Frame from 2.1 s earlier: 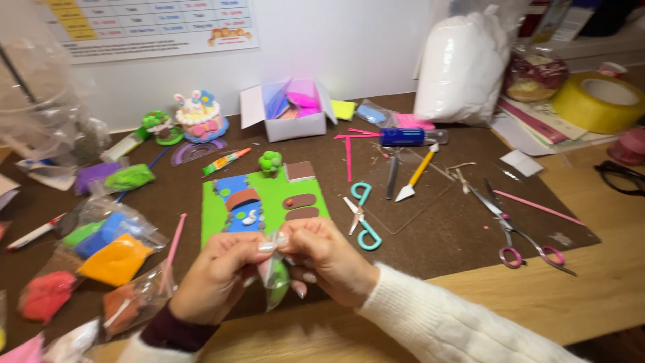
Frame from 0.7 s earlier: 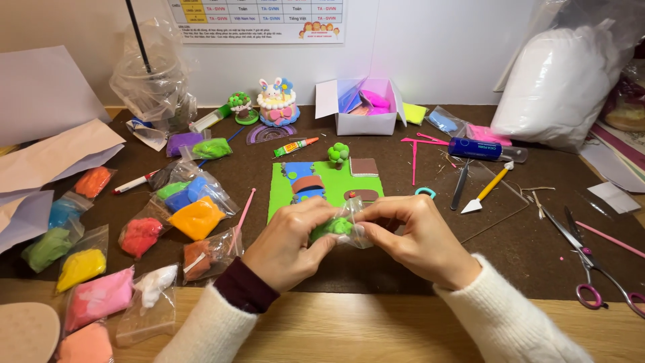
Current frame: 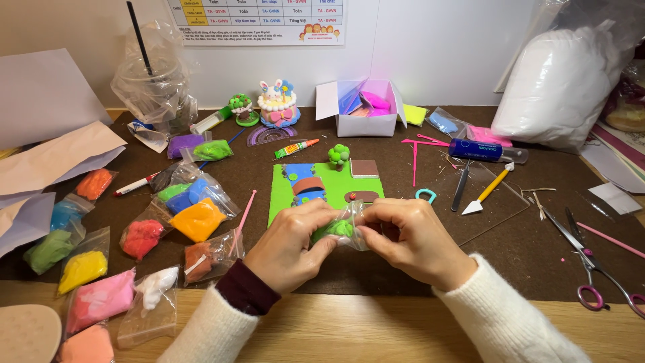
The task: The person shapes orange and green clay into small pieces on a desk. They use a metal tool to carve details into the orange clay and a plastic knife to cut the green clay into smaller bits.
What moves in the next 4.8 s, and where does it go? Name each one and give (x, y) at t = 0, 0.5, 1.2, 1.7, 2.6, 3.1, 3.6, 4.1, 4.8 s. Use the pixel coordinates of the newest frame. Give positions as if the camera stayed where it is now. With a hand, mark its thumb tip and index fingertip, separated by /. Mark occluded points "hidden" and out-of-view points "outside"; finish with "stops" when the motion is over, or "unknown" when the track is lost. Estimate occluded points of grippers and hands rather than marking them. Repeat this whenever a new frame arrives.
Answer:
small plastic bag of light green clay: (339, 230) (224, 184) (204, 168) stops
small piece of green clay: hidden (372, 204) hidden hidden (387, 194) (377, 198) (384, 198) (415, 202) (451, 206)
left hand: (338, 237)/(352, 218) (227, 194)/(227, 172) (381, 213)/(393, 200) (362, 190)/(366, 193) (361, 195)/(363, 201) (365, 201)/(369, 199) (369, 208)/(359, 208) (379, 205)/(368, 215) (426, 242)/(418, 241)
right hand: (362, 229)/(358, 231) (380, 207)/(372, 207) (382, 214)/(378, 214) (407, 187)/(390, 185) (397, 195)/(381, 196) (395, 198)/(380, 199) (394, 199)/(378, 200) (386, 216)/(375, 193) (459, 208)/(450, 207)

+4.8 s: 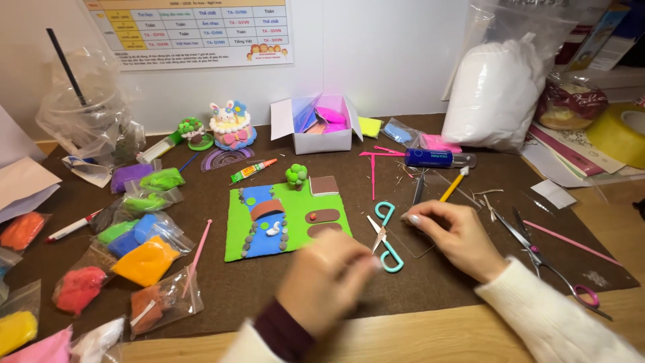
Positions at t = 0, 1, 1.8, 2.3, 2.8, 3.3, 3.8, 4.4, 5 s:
small piece of green clay: (405, 218) hidden (408, 224) (398, 227) (411, 231) stops
small teal-handled scissors: (382, 235) (382, 235) (382, 235) (382, 235) (382, 235) (382, 235) (378, 235) (388, 224) (399, 202)
left hand: (379, 261)/(372, 260) (447, 296)/(415, 248) (405, 232)/(399, 211) (398, 225)/(398, 215) (396, 240)/(394, 222) (406, 269)/(377, 254) (399, 269)/(378, 258) (399, 252)/(378, 251) (397, 249)/(382, 250)
right hand: (412, 218)/(405, 218) (428, 244)/(406, 226) (431, 227)/(407, 223) (430, 226)/(399, 228) (413, 233)/(411, 232) (400, 217)/(378, 199) (392, 227)/(378, 222) (401, 229)/(397, 218) (401, 160)/(398, 155)

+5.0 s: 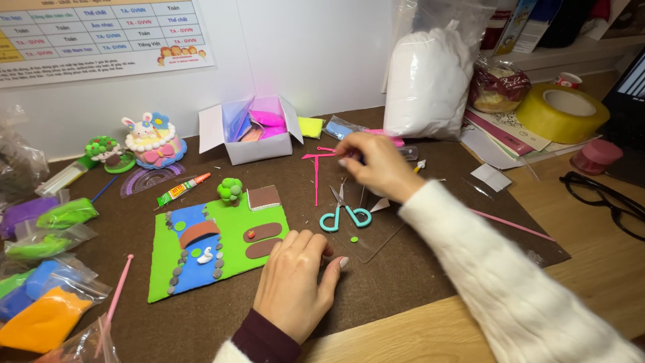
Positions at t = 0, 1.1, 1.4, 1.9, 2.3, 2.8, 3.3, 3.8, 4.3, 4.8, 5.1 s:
yellow sculpting knife with white tips: (408, 179) (410, 212) (410, 228) (416, 224) (415, 220) (411, 215) (410, 214) (408, 213) stops
left hand: (343, 260)/(327, 263) (367, 276)/(351, 238) (368, 275)/(351, 243) (368, 275)/(350, 242) (369, 274)/(350, 244) (369, 275)/(351, 244) (367, 274)/(352, 239) (367, 274)/(350, 242) stops
right hand: (342, 161)/(339, 156) (397, 224)/(398, 218) (392, 237)/(398, 235) (389, 235)/(405, 236) (390, 233)/(395, 232) (383, 230)/(384, 227) (394, 228)/(393, 226) (383, 230)/(384, 228) (385, 226)/(386, 223) (393, 225)/(393, 223) (390, 222)/(390, 220)

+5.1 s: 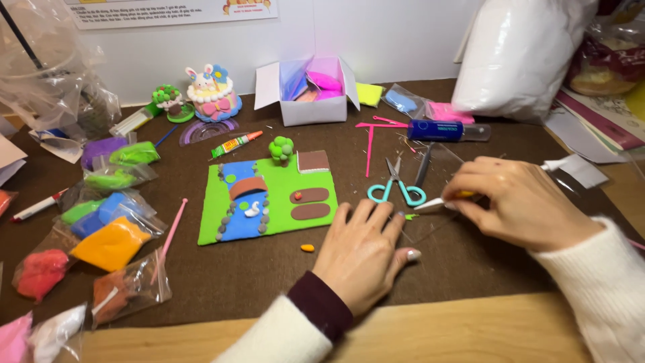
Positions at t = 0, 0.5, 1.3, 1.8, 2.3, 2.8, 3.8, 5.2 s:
small piece of green clay: (410, 217) (411, 217) (412, 218) (411, 217) (411, 218) (429, 216) stops
yellow sculpting knife with white tips: (472, 193) (482, 178) (470, 198) (470, 197) (468, 196) (485, 190) stops
left hand: (417, 254)/(400, 222) (422, 230)/(417, 206) (401, 235)/(399, 222) (411, 232)/(397, 222) (412, 233)/(395, 224) (409, 228)/(403, 218) (427, 255)/(406, 228) (426, 254)/(413, 220)
right hand: (450, 204)/(449, 202) (456, 187)/(453, 177) (450, 212)/(449, 209) (446, 211)/(443, 209) (444, 211)/(440, 207) (465, 204)/(461, 201) stops

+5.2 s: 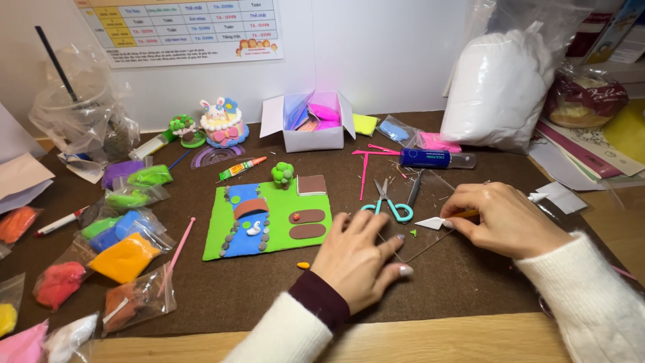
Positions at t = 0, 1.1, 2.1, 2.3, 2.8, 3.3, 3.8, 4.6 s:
tiny bit of green clay: hidden hidden hidden hidden (419, 231) hidden hidden (387, 233)
left hand: (411, 271)/(401, 240) (419, 264)/(413, 231) (414, 258)/(409, 237) (414, 256)/(410, 237) (415, 248)/(412, 235) (427, 239)/(420, 223) (377, 214)/(365, 214) (368, 232)/(373, 234)
right hand: (449, 222)/(446, 218) (448, 230)/(443, 228) (448, 227)/(442, 227) (448, 228)/(441, 226) (455, 232)/(451, 232) (457, 225)/(452, 227) (453, 220)/(448, 219) (435, 226)/(433, 224)

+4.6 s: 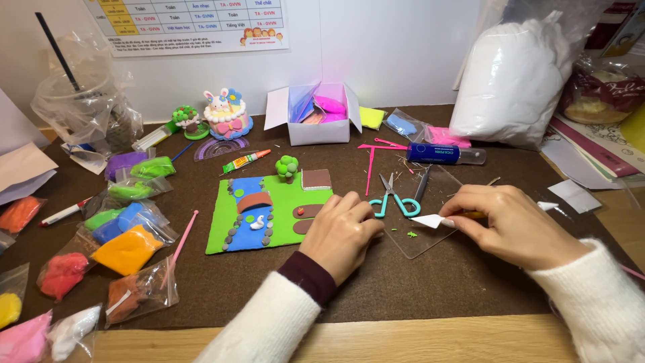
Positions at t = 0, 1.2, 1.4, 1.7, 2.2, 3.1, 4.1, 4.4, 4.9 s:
tiny bit of green clay: (394, 230) (394, 230) (394, 230) (394, 230) (414, 215) (417, 217) (409, 209) (402, 218) (393, 232)
left hand: (373, 229)/(378, 230) (375, 232)/(367, 231) (376, 231)/(366, 228) (388, 222)/(366, 223) (396, 210)/(411, 221) (391, 203)/(409, 218) (383, 198)/(416, 201) (379, 193)/(405, 197) (348, 176)/(375, 189)
right hand: (443, 223)/(441, 220) (395, 259)/(384, 232) (405, 249)/(390, 222) (432, 234)/(414, 217) (427, 233)/(417, 216) (429, 229)/(418, 217) (416, 210)/(413, 210) (417, 216)/(415, 211) (409, 231)/(405, 233)

